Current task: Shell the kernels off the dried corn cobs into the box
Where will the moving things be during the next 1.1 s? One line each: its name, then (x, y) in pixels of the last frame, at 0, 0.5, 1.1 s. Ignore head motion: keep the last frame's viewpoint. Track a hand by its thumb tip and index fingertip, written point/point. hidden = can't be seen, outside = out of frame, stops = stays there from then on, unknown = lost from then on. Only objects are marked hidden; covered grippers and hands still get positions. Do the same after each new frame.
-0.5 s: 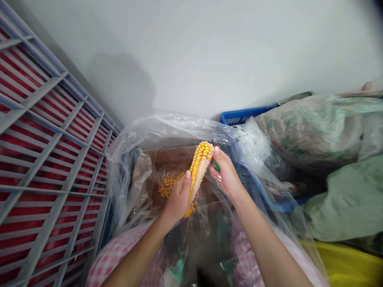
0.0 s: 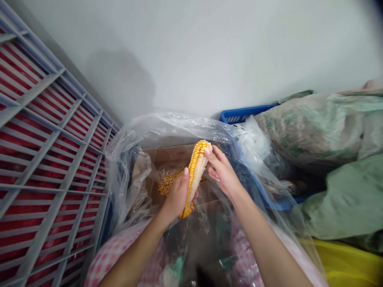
left hand: (187, 169)/(196, 190) (193, 173)/(200, 192) (189, 171)/(198, 192)
right hand: (207, 148)/(203, 154) (210, 146)/(207, 156) (198, 155)/(199, 153)

